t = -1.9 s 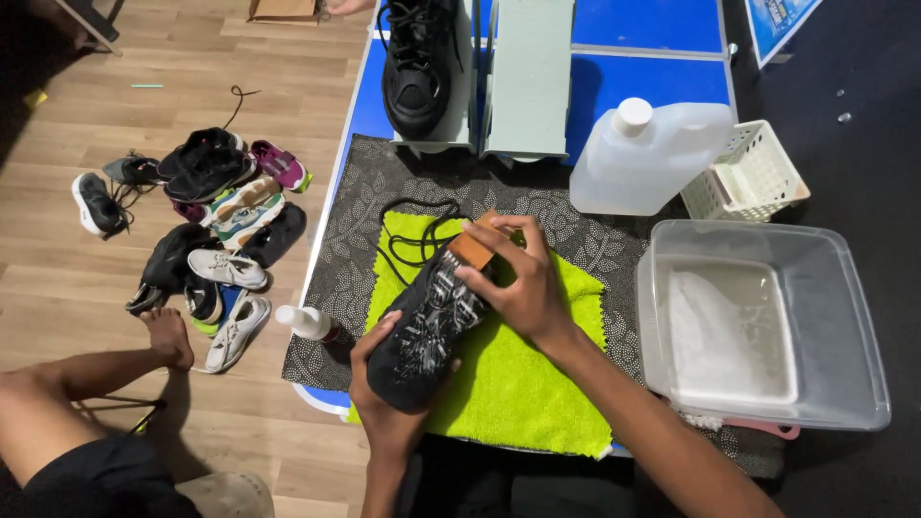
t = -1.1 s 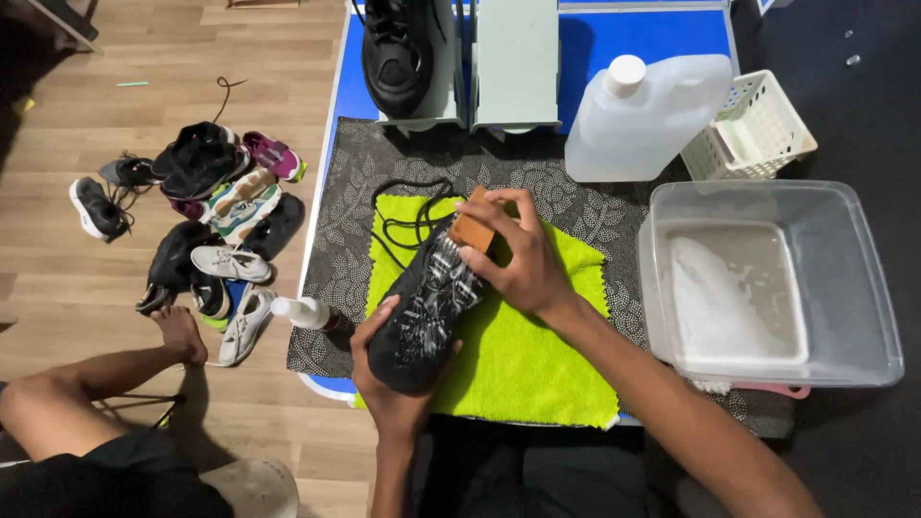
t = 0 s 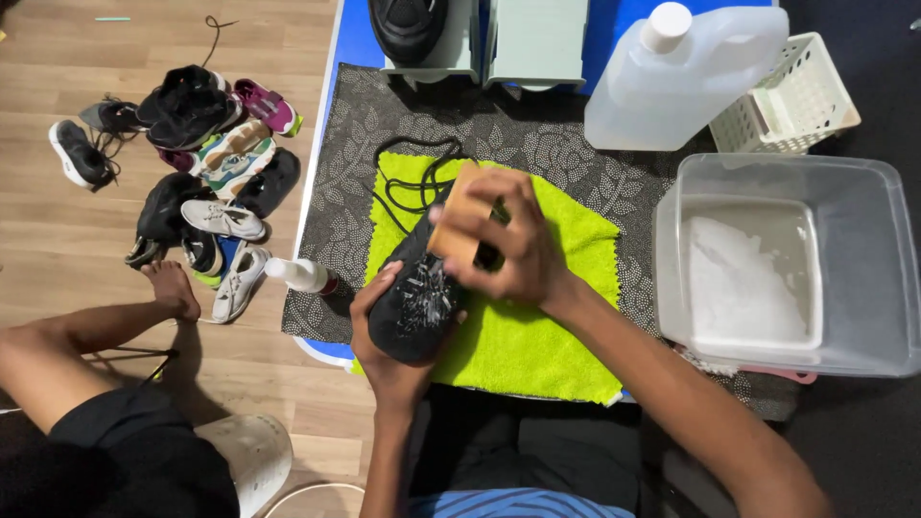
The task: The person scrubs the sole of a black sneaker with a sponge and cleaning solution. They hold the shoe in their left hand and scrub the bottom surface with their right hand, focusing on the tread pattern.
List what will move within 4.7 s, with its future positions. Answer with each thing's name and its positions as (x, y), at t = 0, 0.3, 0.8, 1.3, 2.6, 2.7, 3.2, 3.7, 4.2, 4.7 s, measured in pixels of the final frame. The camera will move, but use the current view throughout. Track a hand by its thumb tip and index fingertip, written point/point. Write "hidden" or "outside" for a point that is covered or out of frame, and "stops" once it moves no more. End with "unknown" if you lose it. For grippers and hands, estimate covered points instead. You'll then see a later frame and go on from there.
wooden scrub brush: (465, 216) (486, 193) (485, 190) (466, 216) (491, 232) (494, 244) (494, 231) (489, 263) (484, 248) (476, 228)
left hand: (468, 313)/(394, 281) (469, 313)/(395, 281) (470, 311)/(395, 279) (466, 313)/(395, 280) (453, 315)/(392, 277) (451, 312)/(392, 277) (447, 312)/(394, 277) (450, 310)/(398, 277) (428, 314)/(395, 279) (434, 308)/(394, 277)
right hand: (444, 271)/(443, 221) (469, 216)/(471, 174) (468, 211)/(472, 167) (443, 276)/(436, 212) (475, 258)/(480, 206) (478, 274)/(482, 219) (474, 262)/(488, 214) (477, 295)/(487, 245) (471, 270)/(472, 231) (463, 246)/(470, 202)

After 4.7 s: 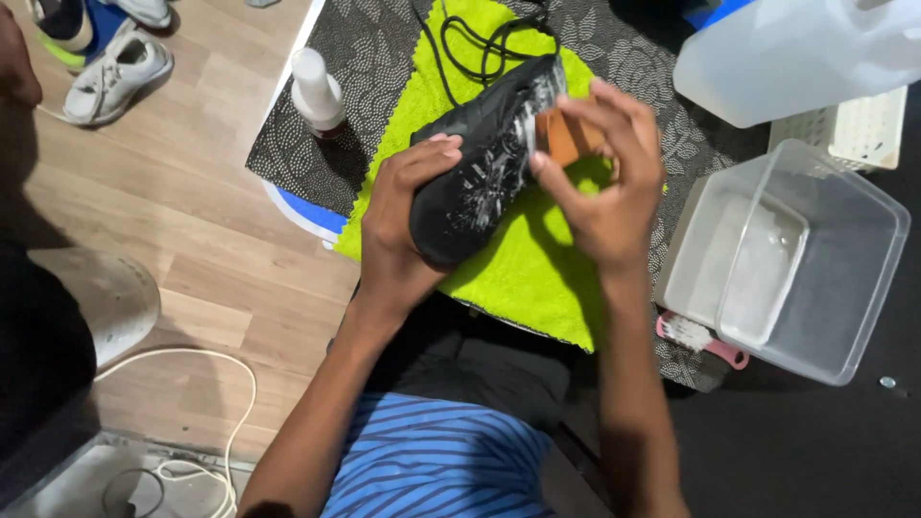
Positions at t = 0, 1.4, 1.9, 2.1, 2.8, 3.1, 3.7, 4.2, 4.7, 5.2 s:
black sneaker with soapy sole: (486, 163) (490, 163) (500, 196) (471, 211) (488, 193) (485, 194) (482, 194) (477, 193) (479, 192) (485, 190)
wooden scrub brush: (566, 135) (583, 101) (595, 99) (535, 160) (594, 130) (565, 141) (566, 143) (547, 166) (557, 156) (567, 180)
left hand: (489, 216)/(457, 159) (508, 228)/(447, 156) (504, 254)/(454, 183) (488, 257)/(451, 185) (475, 256)/(458, 180) (483, 251)/(454, 182) (481, 248)/(454, 180) (476, 244)/(453, 177) (471, 252)/(447, 178) (494, 259)/(442, 181)
right hand: (538, 152)/(573, 99) (553, 139)/(590, 76) (577, 133)/(593, 70) (498, 224)/(507, 148) (568, 161)/(591, 112) (539, 192)/(563, 128) (550, 166)/(567, 108) (512, 203)/(531, 141) (532, 187)/(544, 136) (529, 216)/(546, 157)

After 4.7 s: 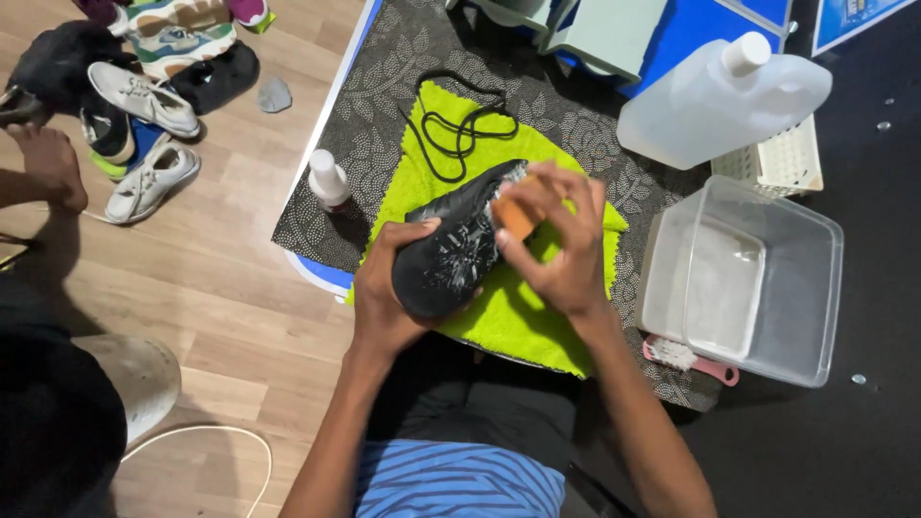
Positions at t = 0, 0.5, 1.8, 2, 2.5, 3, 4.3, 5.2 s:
wooden scrub brush: (520, 209) (532, 227) (534, 230) (523, 225) (570, 193) (576, 192) (617, 227) (527, 256)
left hand: (458, 292)/(432, 233) (478, 297)/(429, 236) (475, 280)/(421, 224) (475, 280)/(424, 229) (475, 282)/(423, 230) (476, 285)/(421, 230) (472, 299)/(407, 240) (479, 319)/(419, 258)
right hand: (502, 235)/(507, 194) (504, 259)/(512, 210) (526, 246)/(547, 203) (522, 238)/(542, 199) (550, 206)/(585, 188) (565, 204)/(594, 189) (596, 234)/(637, 191) (534, 253)/(549, 228)

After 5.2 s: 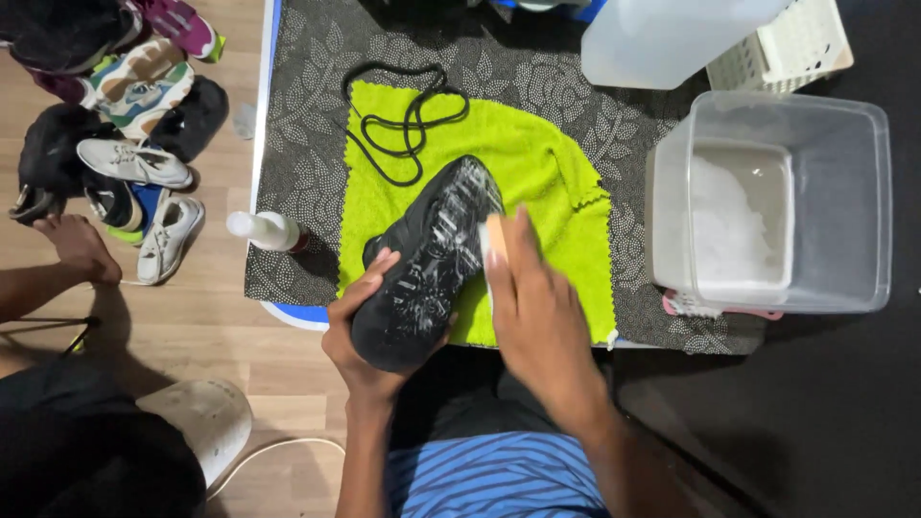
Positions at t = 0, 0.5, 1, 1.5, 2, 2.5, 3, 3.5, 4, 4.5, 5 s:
black sneaker with soapy sole: (427, 265) (425, 264) (425, 272) (418, 270) (425, 262) (425, 259) (420, 257) (438, 258) (431, 253) (434, 249) (447, 257)
wooden scrub brush: (495, 252) (484, 181) (479, 183) (493, 197) (487, 160) (504, 181) (528, 229) (558, 249) (531, 269) (560, 227) (543, 264)
left hand: (461, 330)/(381, 284) (456, 333)/(376, 284) (455, 323)/(379, 281) (456, 325)/(380, 281) (454, 327)/(379, 283) (463, 324)/(382, 281) (443, 304)/(355, 257) (458, 307)/(369, 259) (440, 298)/(353, 261) (445, 293)/(357, 257) (471, 316)/(378, 278)
right hand: (497, 251)/(516, 211) (485, 195)/(499, 147) (469, 191)/(467, 131) (480, 206)/(479, 148) (491, 158)/(495, 124) (507, 183)/(517, 151) (511, 238)/(521, 189) (541, 255)/(561, 197) (505, 292)/(548, 227) (554, 235)/(573, 189) (526, 281)/(546, 222)

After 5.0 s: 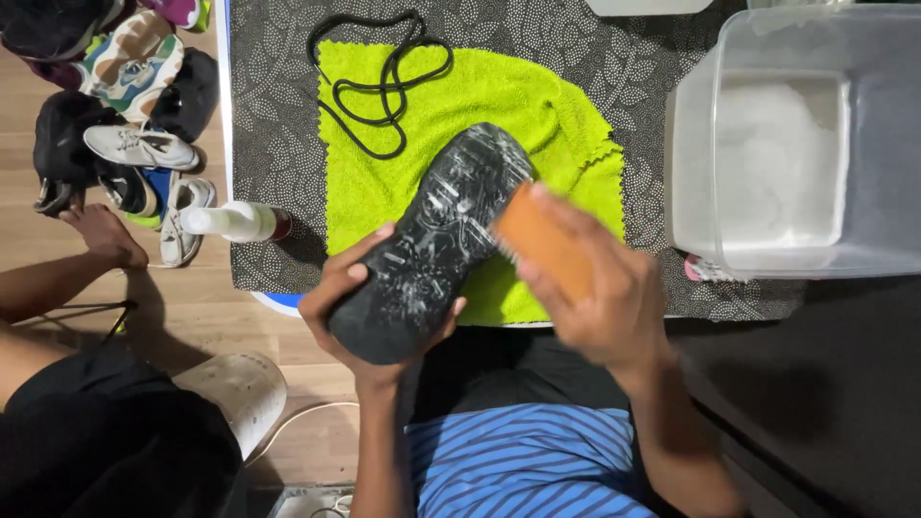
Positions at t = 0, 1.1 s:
wooden scrub brush: (543, 243) (550, 207)
left hand: (464, 306)/(355, 274) (471, 313)/(374, 271)
right hand: (525, 263)/(544, 195) (530, 219)/(544, 156)

